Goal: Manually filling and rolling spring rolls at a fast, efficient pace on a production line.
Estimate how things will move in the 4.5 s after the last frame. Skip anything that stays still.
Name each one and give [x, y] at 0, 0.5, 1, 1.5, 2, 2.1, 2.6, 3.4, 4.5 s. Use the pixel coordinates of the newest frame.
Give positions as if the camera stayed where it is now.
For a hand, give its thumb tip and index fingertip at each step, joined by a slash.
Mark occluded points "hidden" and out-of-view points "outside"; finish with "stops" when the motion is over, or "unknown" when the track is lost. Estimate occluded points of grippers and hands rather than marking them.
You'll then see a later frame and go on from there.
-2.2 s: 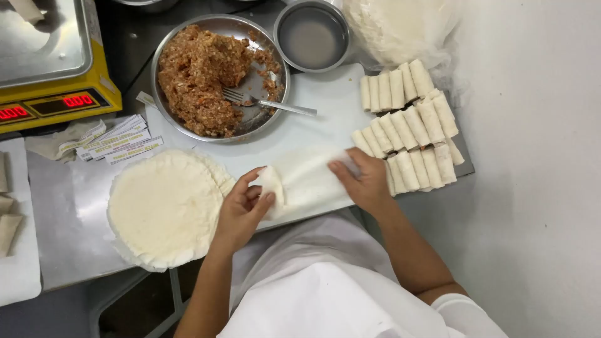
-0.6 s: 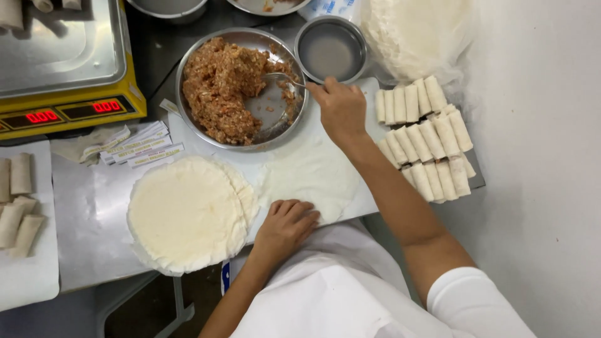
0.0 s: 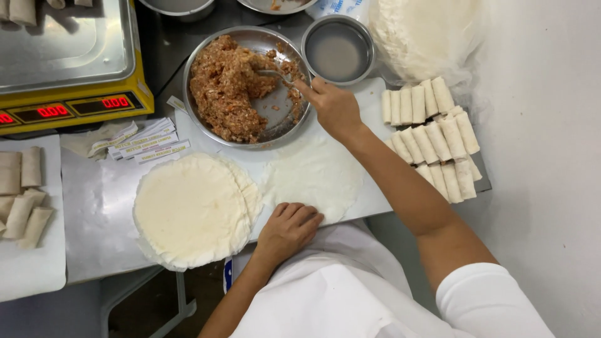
metal fork: [291, 84] [288, 98] [302, 113] [362, 170] [295, 110] stops
thin wrapper made into a spring roll: [313, 178] [313, 178] [313, 178] [314, 172] [304, 170] [315, 177] [314, 183] [315, 171] [312, 186]
left hand: [316, 222]/[320, 218] [317, 225]/[320, 219] [317, 223]/[321, 221] [314, 208]/[314, 205] [313, 197]/[308, 192] [318, 206]/[311, 206] [301, 200]/[302, 196] [308, 203]/[315, 193] [304, 221]/[313, 207]
right hand: [318, 94]/[296, 83] [306, 102]/[296, 99] [318, 111]/[305, 113] [386, 164]/[375, 169] [312, 187]/[301, 162] [321, 208]/[311, 189] [333, 195]/[330, 190] [329, 198]/[320, 190] [314, 189]/[316, 157]

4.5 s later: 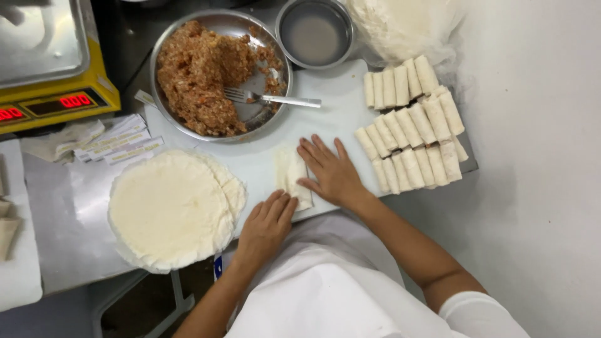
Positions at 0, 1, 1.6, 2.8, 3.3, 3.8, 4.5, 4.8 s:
thin wrapper made into a spring roll: [295, 178] [289, 165] [292, 170] [313, 185] [391, 186] [456, 161] [452, 166] [452, 166]
left hand: [288, 215]/[296, 200] [285, 179]/[286, 177] [289, 184]/[291, 177] [301, 189]/[306, 177] [307, 191]/[312, 171] [205, 206]/[191, 192] [212, 239]/[200, 223] [197, 256]/[192, 237]
right hand: [297, 181]/[298, 148] [294, 178]/[294, 175] [295, 185]/[294, 177] [319, 192]/[318, 181] [389, 199]/[397, 187] [426, 189]/[451, 170] [310, 224]/[299, 211] [305, 227]/[294, 214]

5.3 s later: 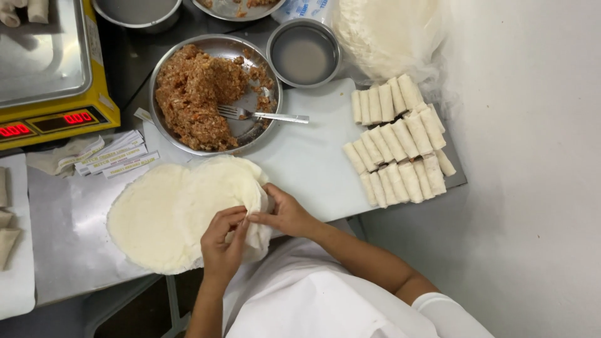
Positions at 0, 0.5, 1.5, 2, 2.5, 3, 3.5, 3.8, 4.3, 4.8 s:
thin wrapper made into a spring roll: [224, 202] [225, 212] [255, 232] [169, 252] [231, 222] [291, 192] [296, 188] [292, 199] [291, 203] [287, 206]
bunch of round spring roll wrappers: [224, 207] [257, 212] [276, 222] [289, 191] [169, 205] [173, 210] stops
thin round spring roll wrapper: hidden hidden hidden [164, 254] [228, 223] [289, 194] [294, 189] [291, 201] [289, 206] [282, 210]
left hand: [246, 221]/[249, 217] [224, 227]/[225, 219] [250, 242]/[250, 231] [119, 269]/[115, 268] unknown
right hand: [250, 217]/[252, 199] [286, 208]/[278, 201] [273, 213]/[279, 207] [349, 159]/[344, 158] [189, 229]/[170, 228] [327, 191]/[326, 180] [298, 204]/[292, 189] [290, 206]/[292, 197] [287, 212]/[288, 199] [303, 199]/[301, 193]

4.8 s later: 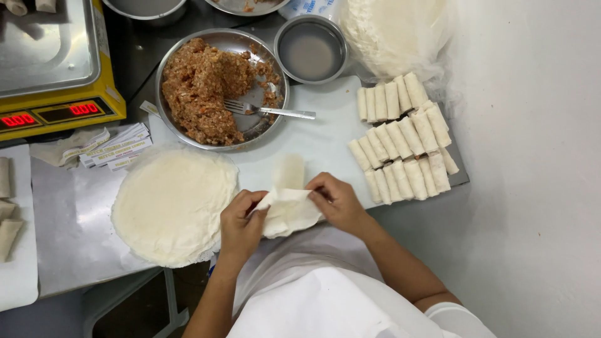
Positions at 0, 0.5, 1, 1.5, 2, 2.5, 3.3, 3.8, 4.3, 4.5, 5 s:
metal fork: [269, 111] [269, 111] [269, 111] [269, 111] [269, 111] [269, 111] [269, 111] [269, 111] [287, 52] [267, 87] [288, 116]
thin wrapper made into a spring roll: [288, 202] [293, 203] [281, 201] [303, 184] [321, 209] [296, 181] stops
thin round spring roll wrapper: [284, 207] [285, 205] [268, 204] [170, 205] stops
left hand: [269, 200]/[271, 195] [261, 216]/[268, 203] [246, 195]/[255, 195] [136, 220]/[106, 211] [296, 207]/[302, 196] [248, 192]/[259, 189] [246, 209]/[254, 199] [256, 212]/[261, 203] [278, 209]/[272, 191] [181, 155]/[155, 138] [199, 141]/[190, 141]
right hand: [305, 195]/[303, 189] [308, 191]/[300, 187] [299, 184]/[298, 168] [334, 183]/[347, 161] [341, 202]/[340, 194] [305, 220]/[308, 214] [315, 75]/[324, 76] [303, 136]/[310, 127] [323, 70]/[310, 63] [304, 91]/[290, 89] [317, 115]/[300, 116]

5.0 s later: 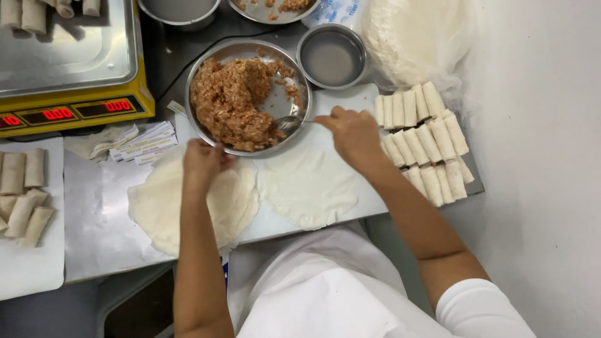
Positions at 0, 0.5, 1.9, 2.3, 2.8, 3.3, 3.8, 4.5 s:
metal fork: [308, 122] [315, 128] [336, 188] [309, 129] [317, 130] stops
left hand: [218, 143]/[210, 143] [258, 170]/[258, 162] [306, 230]/[307, 230] [300, 196]/[299, 185] [300, 208]/[300, 199] [299, 209]/[306, 195] [302, 211]/[305, 191] [301, 205]/[315, 190]
right hand: [335, 123]/[318, 123] [341, 130]/[326, 129] [363, 195]/[349, 188] [312, 162]/[307, 143] [321, 202]/[316, 193] [319, 208]/[310, 194] [310, 210]/[304, 199] [316, 205]/[314, 203]

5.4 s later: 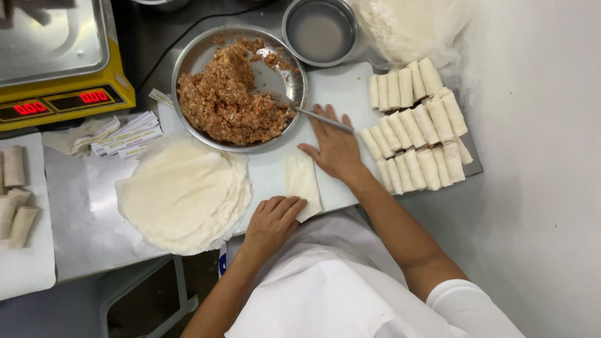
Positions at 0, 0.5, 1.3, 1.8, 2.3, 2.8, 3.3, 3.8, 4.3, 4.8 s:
metal fork: [308, 113] [308, 113] [308, 113] [308, 113] [308, 113] [308, 113] [308, 113] [308, 113] [314, 80] [310, 61]
round metal plate of meat filling: [239, 88] [239, 88] [239, 88] [239, 88] [239, 88] [239, 88] [239, 88] [239, 88] [237, 75] [232, 70]
thin wrapper made into a spring roll: [302, 186] [303, 184] [300, 173] [302, 172] [304, 171] [301, 159] [306, 153] [349, 177] [445, 157] [445, 157]
left hand: [294, 213]/[303, 202] [293, 213]/[305, 197] [295, 191]/[292, 183] [294, 176]/[297, 173] [298, 184]/[301, 174] [285, 155]/[287, 151] [297, 161]/[298, 146] [292, 180]/[288, 160] [270, 129]/[275, 128] [217, 203]/[209, 191]
right hand: [297, 146]/[310, 115] [306, 188]/[306, 154] [306, 190]/[305, 184] [304, 173]/[302, 168] [304, 183]/[303, 174] [303, 151]/[301, 145] [307, 161]/[307, 148] [354, 187]/[355, 171] [436, 165]/[456, 157] [342, 198]/[342, 187]

